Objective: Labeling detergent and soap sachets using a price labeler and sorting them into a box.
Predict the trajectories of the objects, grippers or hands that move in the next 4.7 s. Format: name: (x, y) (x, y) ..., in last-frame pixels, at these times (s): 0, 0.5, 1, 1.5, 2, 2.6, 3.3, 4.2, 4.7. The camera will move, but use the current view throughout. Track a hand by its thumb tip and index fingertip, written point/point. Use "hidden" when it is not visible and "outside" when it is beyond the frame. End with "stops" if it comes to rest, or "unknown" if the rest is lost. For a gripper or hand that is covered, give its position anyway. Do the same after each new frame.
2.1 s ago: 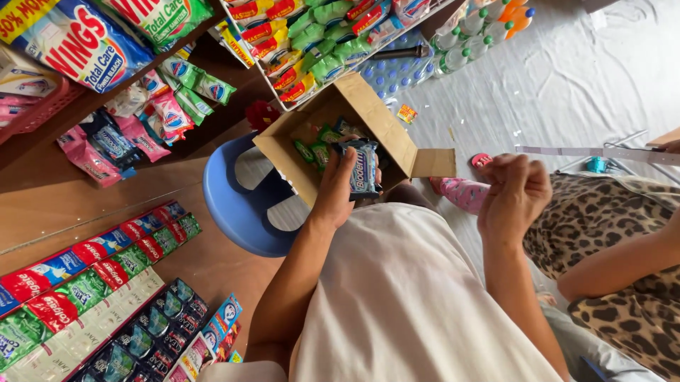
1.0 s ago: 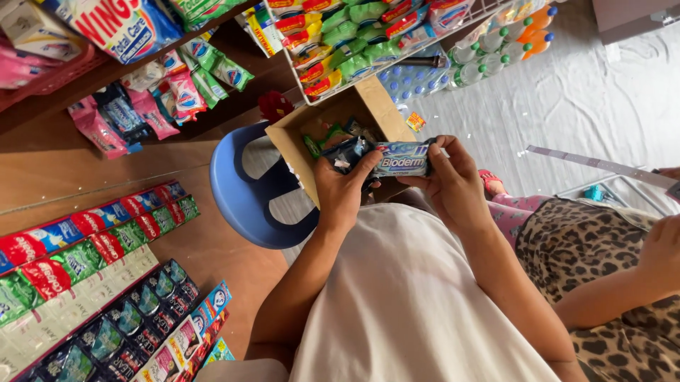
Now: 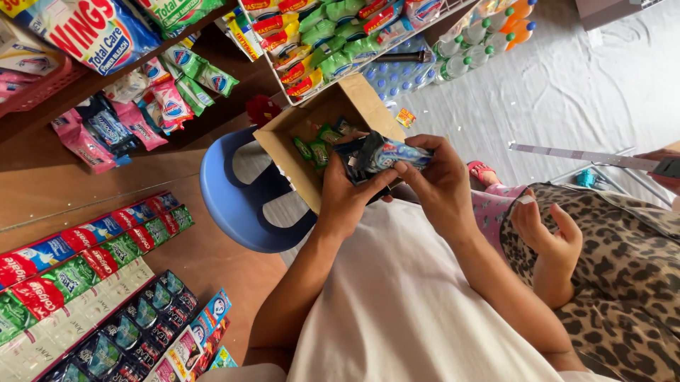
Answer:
light blue Bioderm soap sachet: (399, 156) (417, 164) (412, 170) (387, 191) (363, 183) (347, 180) (413, 125) outside outside
dark blue Bioderm soap sachet: (358, 156) (371, 157) (374, 159) (357, 178) (336, 172) (327, 166) (325, 171) (376, 106) (397, 87)
left hand: (390, 172)/(369, 134) (396, 173)/(379, 139) (398, 175)/(382, 142) (385, 196)/(366, 159) (366, 189)/(344, 150) (350, 177)/(328, 142) (304, 155)/(327, 146) (358, 97)/(362, 83) (387, 78)/(383, 60)
right hand: (404, 164)/(410, 143) (505, 201)/(516, 191) (499, 190)/(506, 184) (407, 210)/(426, 212) (407, 193)/(416, 192) (394, 187)/(388, 153) (417, 140)/(425, 119) outside outside

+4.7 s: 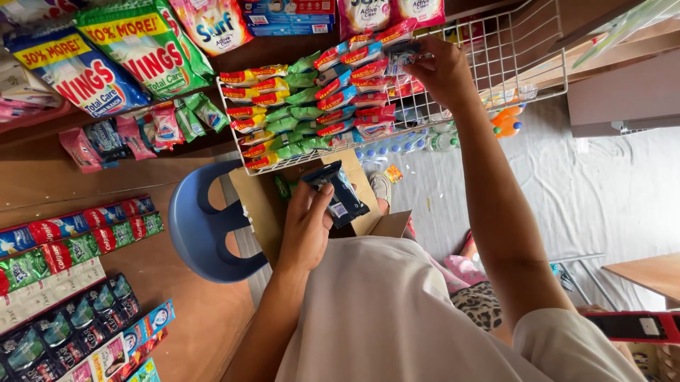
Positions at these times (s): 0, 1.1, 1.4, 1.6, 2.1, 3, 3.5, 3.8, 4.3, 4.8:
light blue Bioderm soap sachet: (402, 58) (395, 73) (395, 73) (395, 73) (395, 73) (395, 73) (395, 73) (395, 73) (395, 73) hidden
dark blue Bioderm soap sachet: (337, 194) (369, 170) (433, 95) (439, 88) (399, 163) (386, 165) (397, 160) (392, 151) (454, 73) (450, 84)
left hand: (328, 186)/(332, 166) (319, 183)/(332, 170) (309, 188)/(321, 178) (307, 193)/(316, 185) (400, 189)/(387, 157) (362, 167)/(364, 160) (372, 155)/(372, 151) (365, 146)/(364, 142) (399, 85)/(397, 70) (392, 43)/(401, 33)
right hand: (406, 65)/(414, 48) (387, 171)/(389, 151) (452, 97)/(459, 80) (453, 97)/(462, 79) (410, 176)/(421, 151) (398, 188)/(401, 157) (404, 177)/(411, 147) (401, 167)/(403, 133) (446, 98)/(452, 67) (451, 95)/(470, 60)

